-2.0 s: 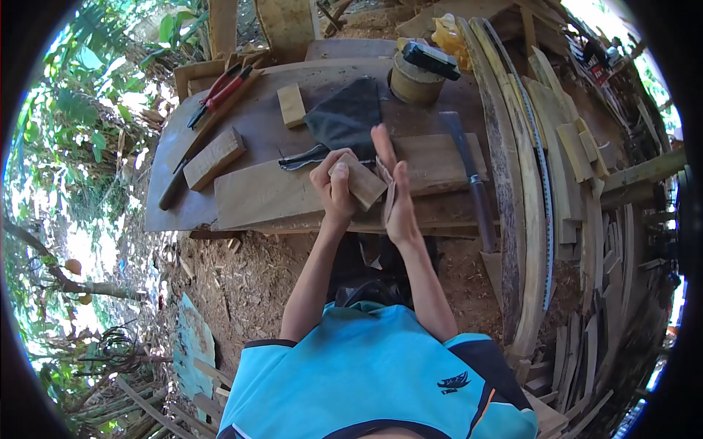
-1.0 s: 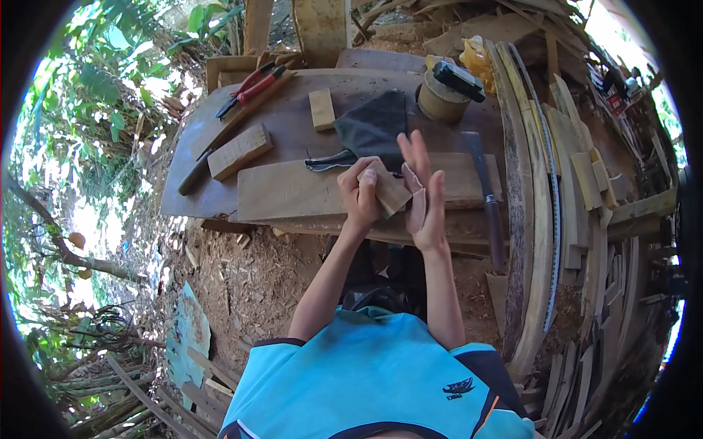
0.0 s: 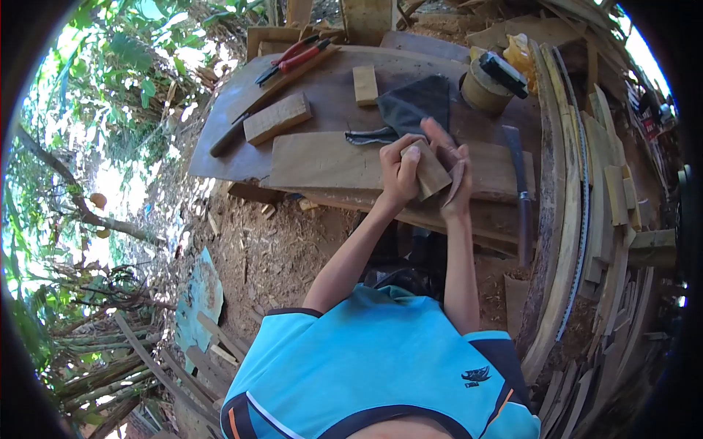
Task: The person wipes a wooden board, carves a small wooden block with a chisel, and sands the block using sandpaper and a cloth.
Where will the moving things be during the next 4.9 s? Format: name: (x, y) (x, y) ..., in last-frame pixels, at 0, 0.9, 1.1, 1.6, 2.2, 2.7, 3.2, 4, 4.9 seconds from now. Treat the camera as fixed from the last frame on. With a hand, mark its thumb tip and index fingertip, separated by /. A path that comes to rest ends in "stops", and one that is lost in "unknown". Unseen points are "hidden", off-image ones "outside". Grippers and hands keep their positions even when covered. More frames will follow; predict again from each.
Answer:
round sandpaper disc: (453, 184) (452, 187) (448, 188) (447, 184) (455, 183) (427, 177) hidden hidden (446, 178)
left hand: (417, 149)/(424, 145) (418, 148)/(428, 147) (417, 149)/(425, 145) (421, 149)/(430, 150) (422, 149)/(430, 148) (423, 142)/(428, 143) (421, 137)/(427, 139) (417, 136)/(419, 144) (432, 174)/(426, 130)
right hand: (465, 142)/(428, 121) (474, 160)/(443, 122) (464, 160)/(429, 128) (461, 153)/(441, 124) (473, 153)/(451, 107) (416, 130)/(427, 99) (409, 149)/(425, 113) (389, 163)/(414, 102) (462, 144)/(438, 118)

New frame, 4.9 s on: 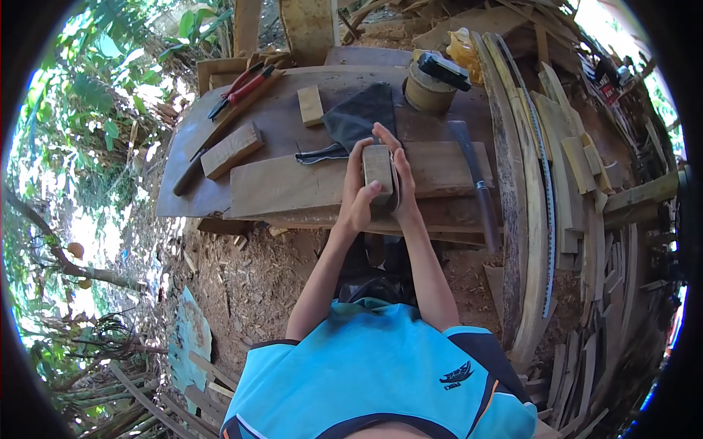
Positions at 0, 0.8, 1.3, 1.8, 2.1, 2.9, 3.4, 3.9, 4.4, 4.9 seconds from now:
round sandpaper disc: (395, 183) (368, 182) (383, 180) (397, 178) (402, 169) (423, 186) hidden hidden hidden (392, 165)
left hand: (379, 182)/(369, 140) (372, 169)/(380, 152) (369, 168)/(383, 146) (375, 169)/(384, 143) (381, 172)/(389, 148) (373, 176)/(392, 151) (379, 173)/(386, 147) (380, 173)/(386, 144) (379, 176)/(383, 144) (369, 177)/(381, 147)
right hand: (404, 147)/(380, 126) (342, 151)/(363, 98) (385, 146)/(396, 110) (387, 151)/(391, 112) (396, 149)/(389, 118) (438, 153)/(420, 153) (379, 151)/(384, 109) (376, 152)/(376, 106) (357, 180)/(352, 131) (394, 128)/(389, 106)

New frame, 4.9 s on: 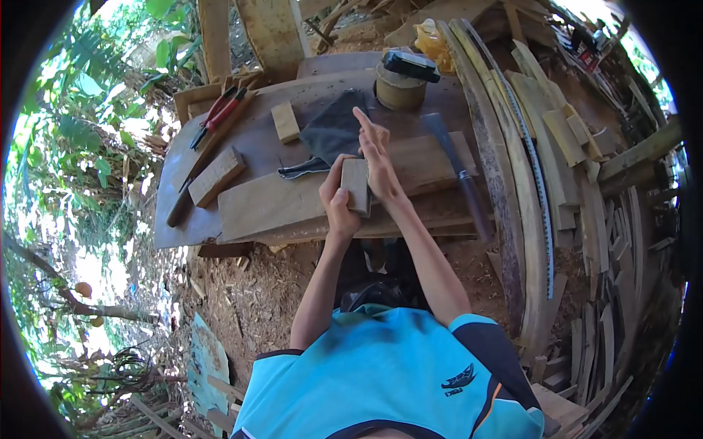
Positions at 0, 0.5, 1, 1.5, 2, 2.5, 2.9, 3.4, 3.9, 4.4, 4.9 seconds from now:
round sandpaper disc: (368, 170) (370, 183) (372, 196) (351, 191) (327, 186) (330, 183) (347, 188) (385, 183) (340, 172) (329, 183) (327, 178)
left hand: (343, 186)/(354, 154) (344, 189)/(351, 162) (342, 182)/(355, 154) (384, 209)/(352, 157) (377, 204)/(352, 155) (382, 210)/(347, 157) (372, 210)/(349, 154) (371, 210)/(348, 155) (379, 208)/(341, 160) (383, 209)/(343, 160) (381, 209)/(336, 161)
right hand: (362, 133)/(356, 111) (331, 168)/(332, 134) (363, 153)/(363, 123) (343, 145)/(344, 118) (304, 190)/(313, 133) (309, 193)/(303, 146) (336, 169)/(317, 140) (398, 143)/(379, 159) (337, 164)/(332, 131) (337, 176)/(333, 136) (338, 176)/(338, 138)

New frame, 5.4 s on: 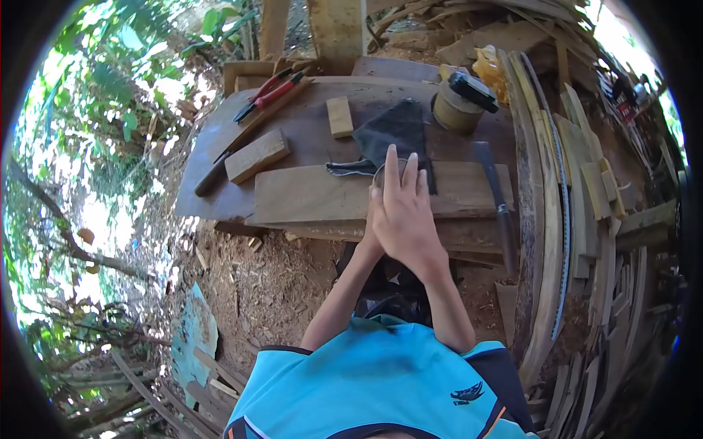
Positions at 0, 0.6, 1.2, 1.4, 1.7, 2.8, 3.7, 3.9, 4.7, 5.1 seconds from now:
thick wooden block: hidden (398, 197) (399, 197) (400, 196) (401, 197) (411, 201) (394, 204) (394, 195) (387, 215) (386, 222)
round sandpaper disc: (382, 181) (403, 163) (378, 187) (406, 167) (452, 200) (430, 208) hidden hidden hidden (363, 215)
left hand: (423, 205)/(392, 161) (424, 216)/(391, 165) (420, 210)/(387, 156) (418, 221)/(391, 164) (411, 223)/(403, 167) (393, 175)/(401, 178) (381, 183)/(395, 166) (381, 185)/(397, 169) (360, 195)/(379, 169) (363, 189)/(367, 173)
right hand: (389, 177)/(415, 147) (387, 184)/(397, 157) (379, 199)/(397, 156) (411, 161)/(414, 146) (470, 174)/(455, 169) (427, 163)/(419, 145) (398, 160)/(409, 132) (407, 165)/(411, 140) (383, 178)/(395, 117) (353, 218)/(367, 157)

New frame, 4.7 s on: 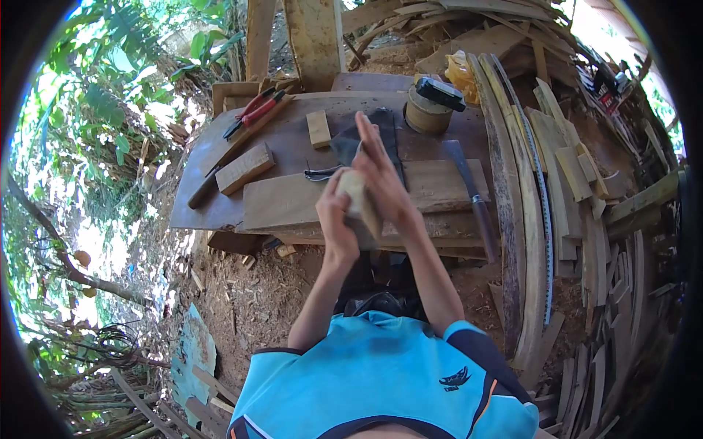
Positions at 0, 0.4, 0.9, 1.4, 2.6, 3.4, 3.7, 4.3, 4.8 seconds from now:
thick wooden block: (358, 207) (359, 214) (359, 222) (356, 231) (326, 240) (376, 255) (374, 257) (361, 219) (358, 199)
round sandpaper disc: hidden (336, 206) (368, 198) (370, 194) (341, 240) (370, 198) (369, 202) (373, 184) (393, 186)
left hand: (331, 189)/(350, 168) (339, 190)/(342, 176) (348, 188)/(376, 188) (328, 200)/(356, 198) (313, 213)/(312, 222) (365, 233)/(358, 204) (313, 229)/(327, 208) (372, 223)/(360, 179) (356, 220)/(351, 175)
right hand: (347, 169)/(358, 119) (326, 210)/(336, 156) (355, 209)/(374, 153) (360, 201)/(375, 152) (337, 250)/(346, 197) (368, 206)/(366, 170) (360, 210)/(366, 167) (376, 174)/(374, 156) (402, 182)/(388, 174)

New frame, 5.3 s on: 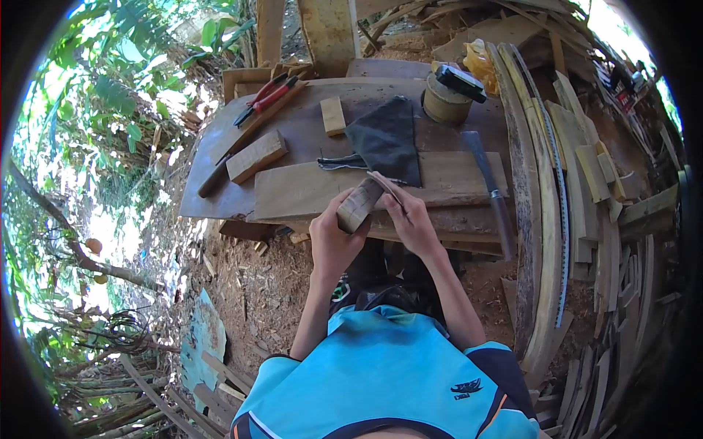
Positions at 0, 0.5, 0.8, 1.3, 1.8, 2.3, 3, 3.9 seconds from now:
thick wooden block: (359, 204) (351, 207) (340, 208) (299, 213) (293, 205) (340, 216) (359, 206) (348, 233)
round sandpaper disc: (388, 192) (385, 180) (395, 170) (411, 154) (427, 138) stops
dark grey cloth: (384, 139) (384, 139) (384, 139) (386, 129) (310, 203) (352, 179) (400, 230) (353, 215)
left hand: (366, 219)/(353, 195) (361, 223)/(344, 208) (351, 218)/(330, 204) (310, 224)/(285, 206) (301, 198)/(290, 186) (345, 202)/(336, 192) (326, 201)/(349, 170) (321, 210)/(340, 193)
right hand: (375, 207)/(371, 178) (390, 191)/(388, 177) (407, 121)/(421, 97) (390, 113)/(386, 110) (326, 241)/(317, 196) (365, 206)/(362, 167) (402, 233)/(413, 213) (358, 233)/(353, 198)

